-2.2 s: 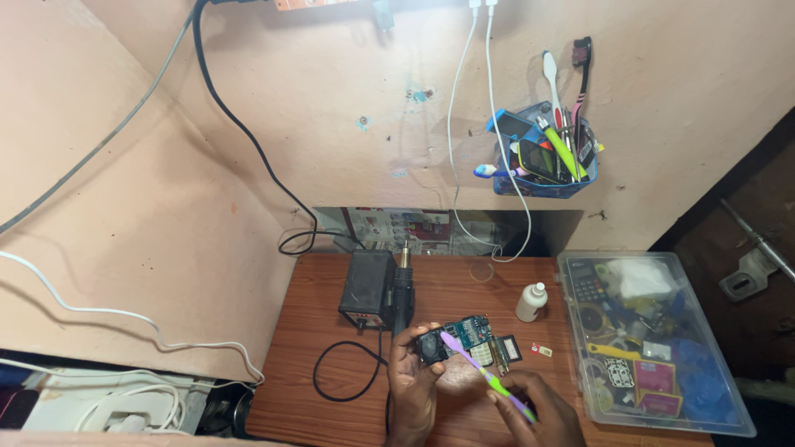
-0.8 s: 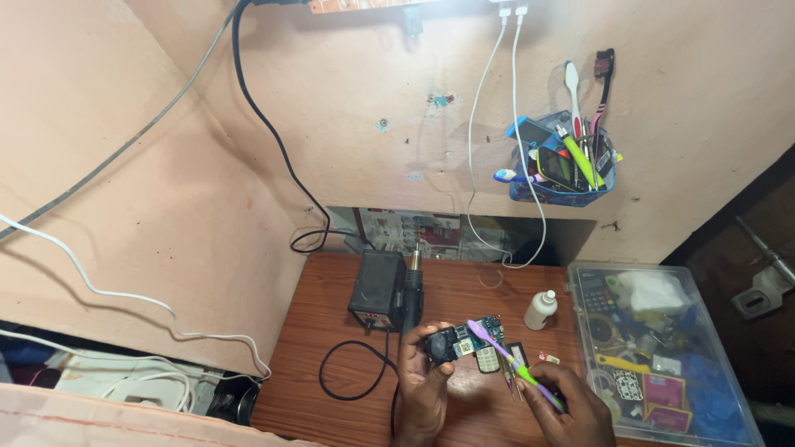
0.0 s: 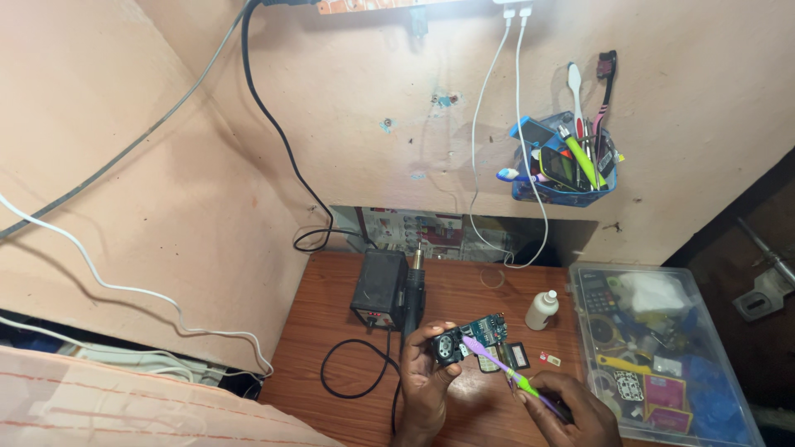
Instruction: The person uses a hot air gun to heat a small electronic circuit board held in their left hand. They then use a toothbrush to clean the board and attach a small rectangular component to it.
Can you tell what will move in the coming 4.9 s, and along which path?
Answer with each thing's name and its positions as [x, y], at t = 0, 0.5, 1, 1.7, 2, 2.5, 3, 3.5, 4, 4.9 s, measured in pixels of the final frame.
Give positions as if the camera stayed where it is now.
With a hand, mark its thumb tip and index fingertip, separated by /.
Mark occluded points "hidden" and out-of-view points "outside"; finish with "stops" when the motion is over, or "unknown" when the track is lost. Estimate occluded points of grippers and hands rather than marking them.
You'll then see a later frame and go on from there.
phone circuit board: [470, 339] [471, 343] [471, 345] [471, 346] [473, 348] [487, 359] [488, 367] [483, 360] [473, 355] [463, 351]
purple and green toothbrush: [515, 377] [516, 383] [524, 380] [530, 379] [529, 378] [562, 351] [548, 356] [565, 359] [559, 393] [531, 379]
left hand: [458, 366]/[440, 330] [459, 368]/[442, 330] [451, 367]/[439, 331] [452, 364]/[440, 330] [454, 364]/[443, 329] [455, 368]/[455, 332] [459, 379]/[459, 343] [457, 374]/[453, 338] [446, 366]/[443, 332] [432, 342]/[440, 335]
right hand: [524, 398]/[535, 383] [531, 402]/[537, 384] [540, 399]/[547, 379] [537, 395]/[546, 376] [535, 397]/[538, 374] [508, 388]/[513, 339] [509, 386]/[506, 353] [549, 380]/[536, 331] [550, 402]/[555, 379] [520, 398]/[526, 405]

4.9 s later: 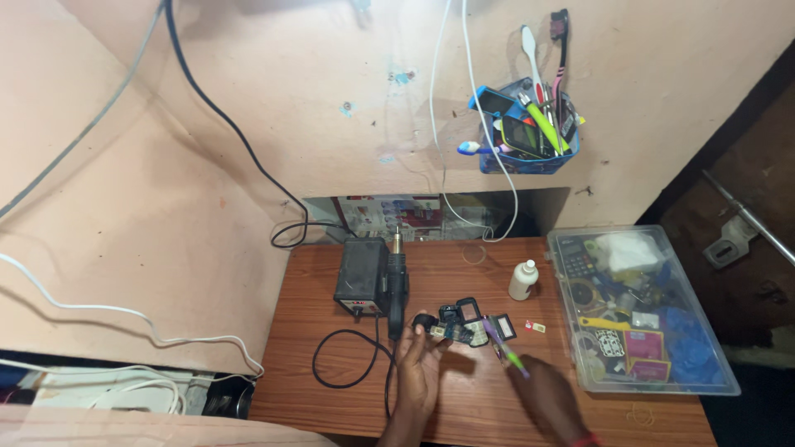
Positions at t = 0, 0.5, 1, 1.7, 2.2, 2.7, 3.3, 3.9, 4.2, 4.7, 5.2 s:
phone circuit board: [450, 330] [431, 347] [447, 314] [473, 346] [469, 364] [465, 364] [474, 358] [475, 360] [474, 361] [475, 363] [472, 367]
purple and green toothbrush: [509, 353] [472, 378] stops
black phone battery with white label: [504, 327] hidden hidden [499, 321] [504, 334] [503, 337] [502, 344] hidden hidden hidden hidden
left hand: [419, 324]/[426, 317] [408, 326]/[425, 326] [422, 285]/[450, 272] [436, 314]/[464, 291] [427, 328]/[465, 306] [424, 327]/[464, 306] [470, 337]/[462, 311] [446, 325]/[464, 312] [446, 323]/[462, 312] [451, 330]/[464, 310] [456, 332]/[460, 325]
right hand: [510, 369]/[517, 375] [507, 331]/[502, 317] [513, 330]/[514, 326] [514, 317]/[501, 302] [521, 326]/[509, 304] [517, 333]/[506, 306] [486, 354]/[483, 332] [484, 344]/[471, 331] [493, 348]/[477, 336] [494, 349]/[479, 336] [486, 354]/[473, 341]

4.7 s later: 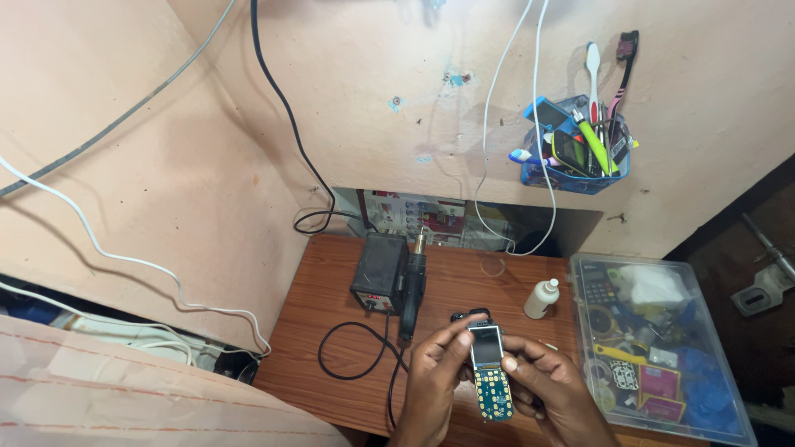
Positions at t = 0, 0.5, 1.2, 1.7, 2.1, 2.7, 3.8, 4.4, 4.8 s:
phone circuit board: [491, 372] [486, 377] [479, 374] [475, 374] [478, 363] [479, 359] [474, 373] stops
left hand: [473, 336]/[486, 318] [476, 339]/[480, 332] [475, 334]/[475, 332] [467, 328]/[469, 323] [479, 353]/[475, 319] [481, 352]/[473, 317] [461, 328]/[471, 332] [484, 359]/[471, 311] [471, 339]/[475, 321]
right hand: [510, 362]/[494, 346] [500, 366]/[487, 351] [493, 369]/[481, 349] [487, 374]/[477, 346] [491, 362]/[477, 344] [494, 357]/[478, 334] [482, 370]/[469, 344] [487, 369]/[473, 343] [490, 373]/[473, 343]

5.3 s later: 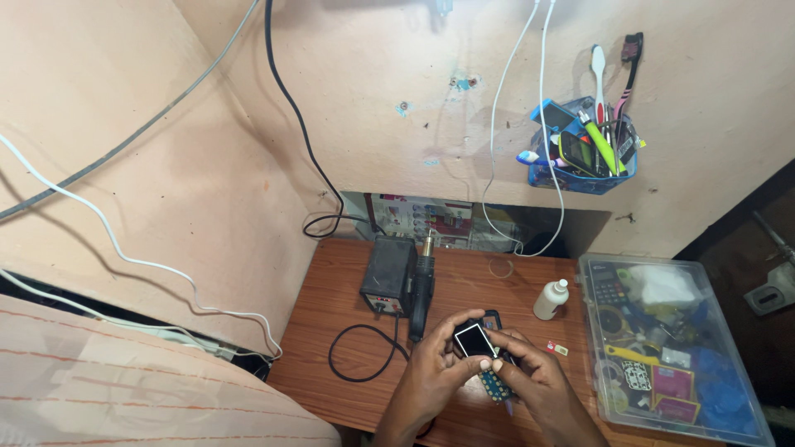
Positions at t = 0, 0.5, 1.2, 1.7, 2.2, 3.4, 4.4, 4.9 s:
phone circuit board: [482, 360] [480, 369] [476, 372] [480, 362] [455, 311] [492, 322] [497, 338] [500, 347]
black phone battery with white label: [513, 359] [515, 368] [515, 376] [516, 363] [485, 309] [511, 302] [503, 324] [505, 341]
left hand: [490, 358]/[480, 316] [467, 327]/[478, 319] [469, 323]/[473, 317] [472, 334]/[476, 311] [443, 304]/[440, 271] [475, 302]/[485, 276] [481, 318]/[493, 287] [483, 325]/[499, 298]
right hand: [499, 364]/[485, 338] [493, 373]/[479, 344] [489, 377]/[476, 343] [493, 364]/[482, 334] [468, 314]/[452, 299] [514, 293]/[502, 271] [521, 353]/[503, 322] [524, 375]/[510, 331]

